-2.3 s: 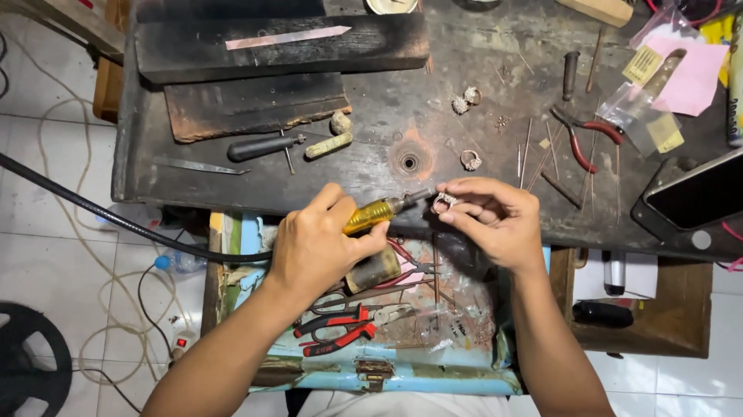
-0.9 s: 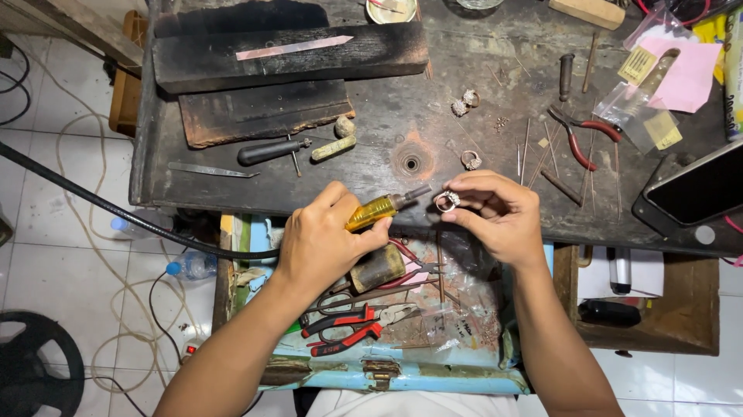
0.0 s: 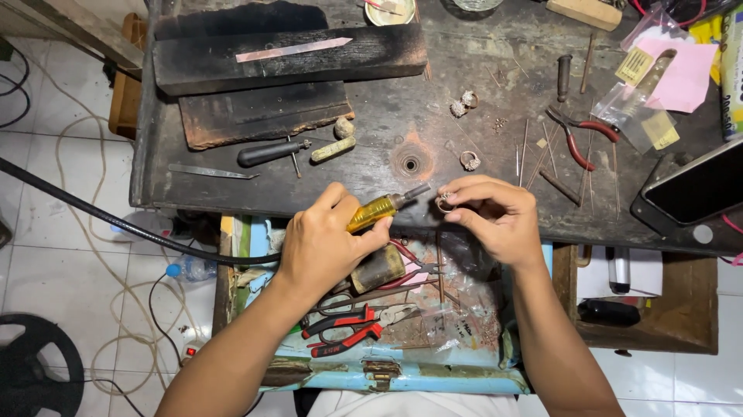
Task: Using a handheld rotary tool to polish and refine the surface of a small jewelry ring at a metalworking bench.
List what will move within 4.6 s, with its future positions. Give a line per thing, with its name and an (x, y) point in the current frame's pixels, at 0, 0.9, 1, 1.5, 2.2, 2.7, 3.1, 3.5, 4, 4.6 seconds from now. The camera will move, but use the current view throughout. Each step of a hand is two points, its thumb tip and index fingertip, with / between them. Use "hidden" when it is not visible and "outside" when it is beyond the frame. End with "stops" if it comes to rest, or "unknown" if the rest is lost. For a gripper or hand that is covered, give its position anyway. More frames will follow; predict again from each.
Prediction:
yellow rotary tool handpiece: (371, 212) (373, 210) (373, 209) (384, 209) (387, 218) (384, 211) (395, 220) (393, 218) stops
left hand: (387, 220)/(352, 227) (389, 219)/(352, 225) (389, 218)/(353, 224) (399, 217)/(360, 225) (401, 227)/(362, 230) (399, 221)/(362, 224) (411, 228)/(374, 227) (410, 228)/(373, 228) (404, 228)/(369, 228) (403, 229)/(368, 229)

